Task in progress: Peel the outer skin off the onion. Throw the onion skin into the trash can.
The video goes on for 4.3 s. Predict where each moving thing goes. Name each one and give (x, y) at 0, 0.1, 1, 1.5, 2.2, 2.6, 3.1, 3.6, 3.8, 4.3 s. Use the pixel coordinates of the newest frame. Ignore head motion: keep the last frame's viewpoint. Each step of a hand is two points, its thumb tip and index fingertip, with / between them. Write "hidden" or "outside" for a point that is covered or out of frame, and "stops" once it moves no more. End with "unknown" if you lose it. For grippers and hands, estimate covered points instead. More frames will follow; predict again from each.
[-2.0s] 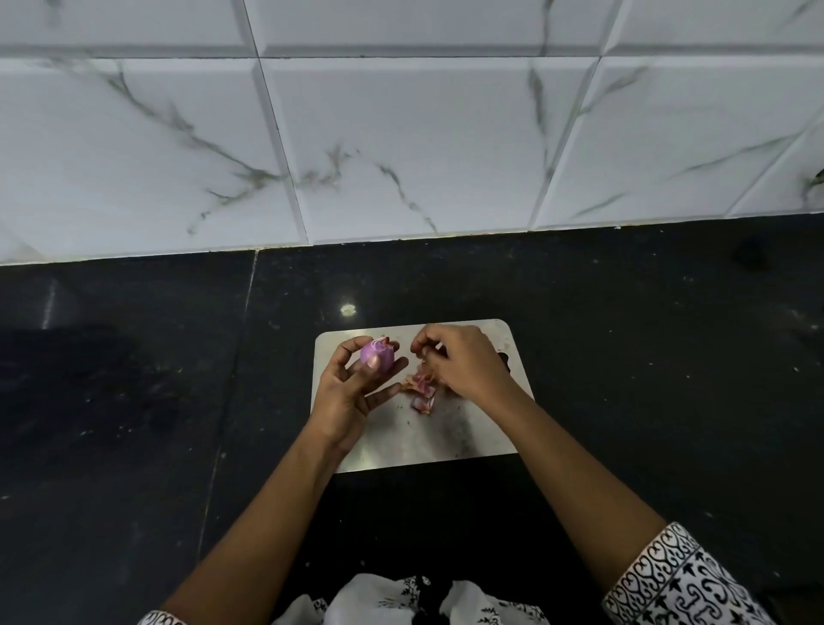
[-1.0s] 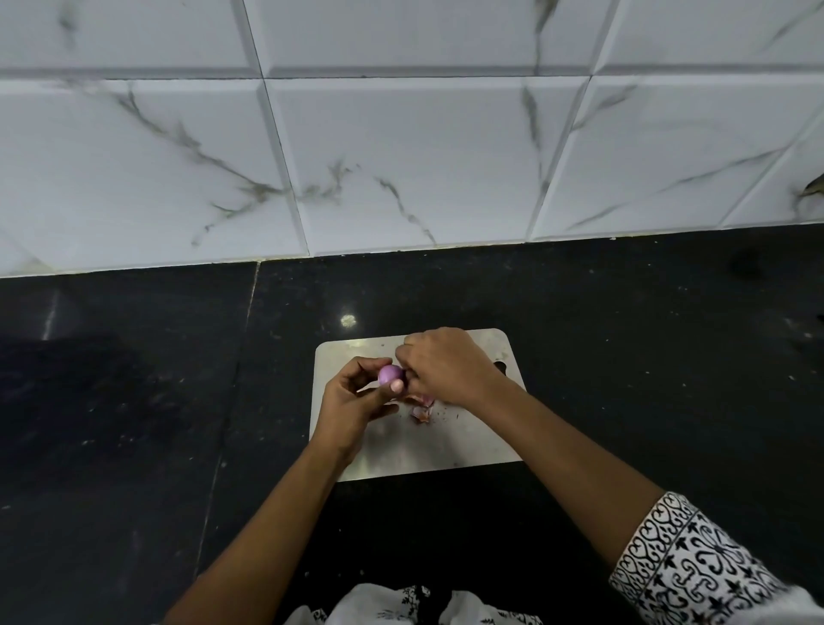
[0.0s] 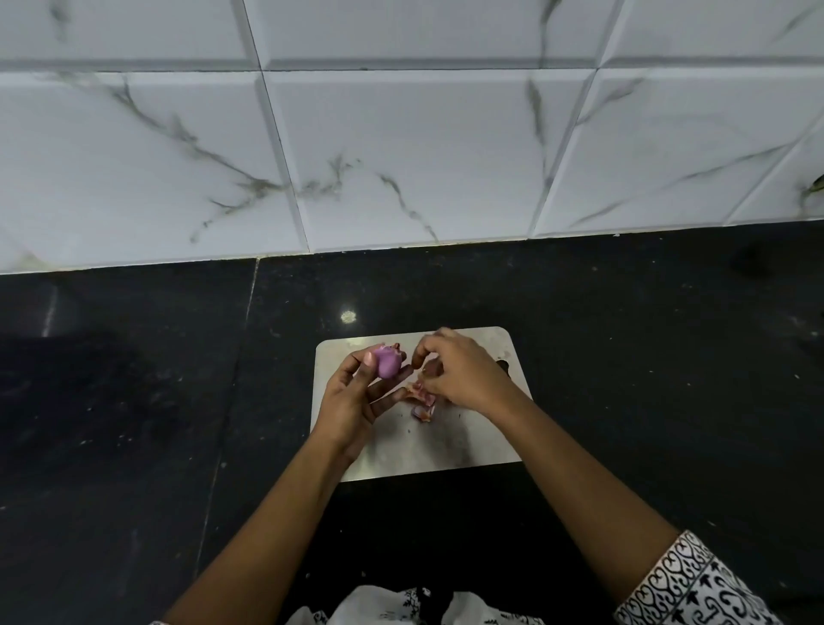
small red onion: (388, 361) (382, 358) (402, 372) (387, 365) (417, 371) (491, 364) (568, 365) stops
pile of onion skins: (422, 401) (422, 401) (422, 401) (422, 401) (422, 401) (422, 401) (422, 401) (422, 401) (423, 395) (415, 334)
left hand: (370, 351)/(390, 348) (362, 346)/(392, 347) (394, 360)/(412, 366) (376, 350)/(406, 371) (409, 387)/(404, 369) (402, 375)/(406, 352) (387, 387)/(395, 365) (370, 390)/(383, 361) (371, 390)/(385, 362) (372, 319)/(403, 312)
right hand: (421, 374)/(414, 364) (423, 358)/(417, 355) (407, 343)/(406, 356) (421, 376)/(416, 330) (422, 392)/(416, 355) (485, 386)/(490, 348) (568, 381)/(574, 350) (449, 377)/(426, 337) (421, 377)/(411, 365) (409, 325)/(405, 316)

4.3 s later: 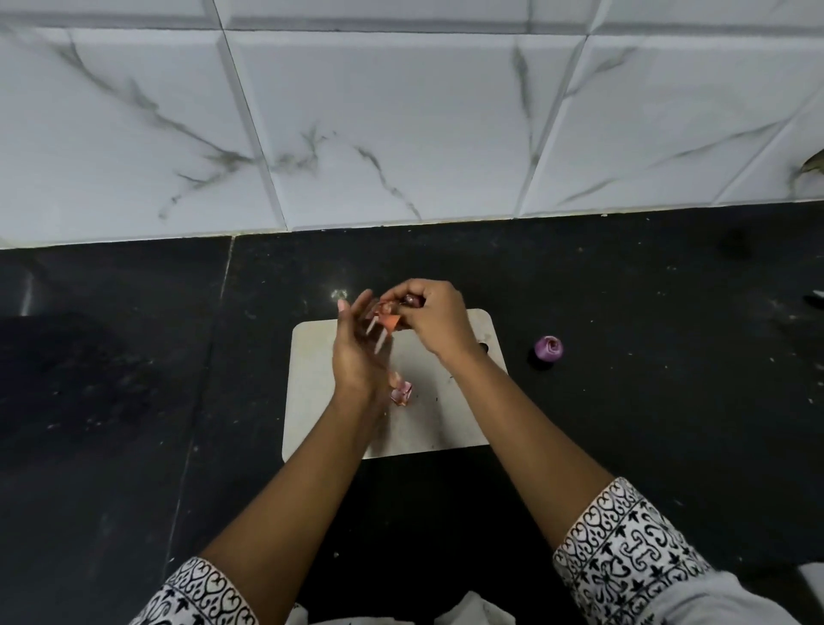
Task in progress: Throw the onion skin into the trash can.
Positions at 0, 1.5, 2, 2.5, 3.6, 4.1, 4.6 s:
pile of onion skins: (389, 317) (327, 383) (405, 421) (526, 480) outside outside outside
left hand: (345, 301)/(379, 294) (323, 359)/(329, 362) (349, 354)/(369, 351) (509, 423)/(518, 398) outside unknown
right hand: (385, 307)/(381, 298) (404, 357)/(401, 346) (357, 387)/(351, 375) (536, 436)/(523, 412) outside unknown

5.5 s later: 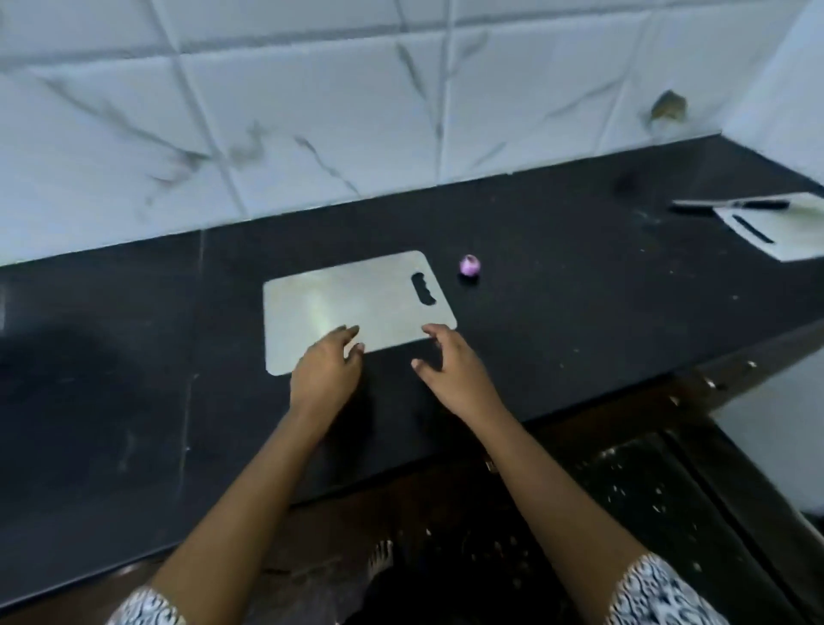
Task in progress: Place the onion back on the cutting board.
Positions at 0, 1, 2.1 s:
small red onion: (470, 265) (464, 263) (349, 286)
left hand: (357, 341)/(352, 321) (328, 307)/(299, 284) (328, 305)/(300, 280)
right hand: (413, 359)/(422, 325) (455, 272)/(462, 250) (382, 286)/(386, 265)

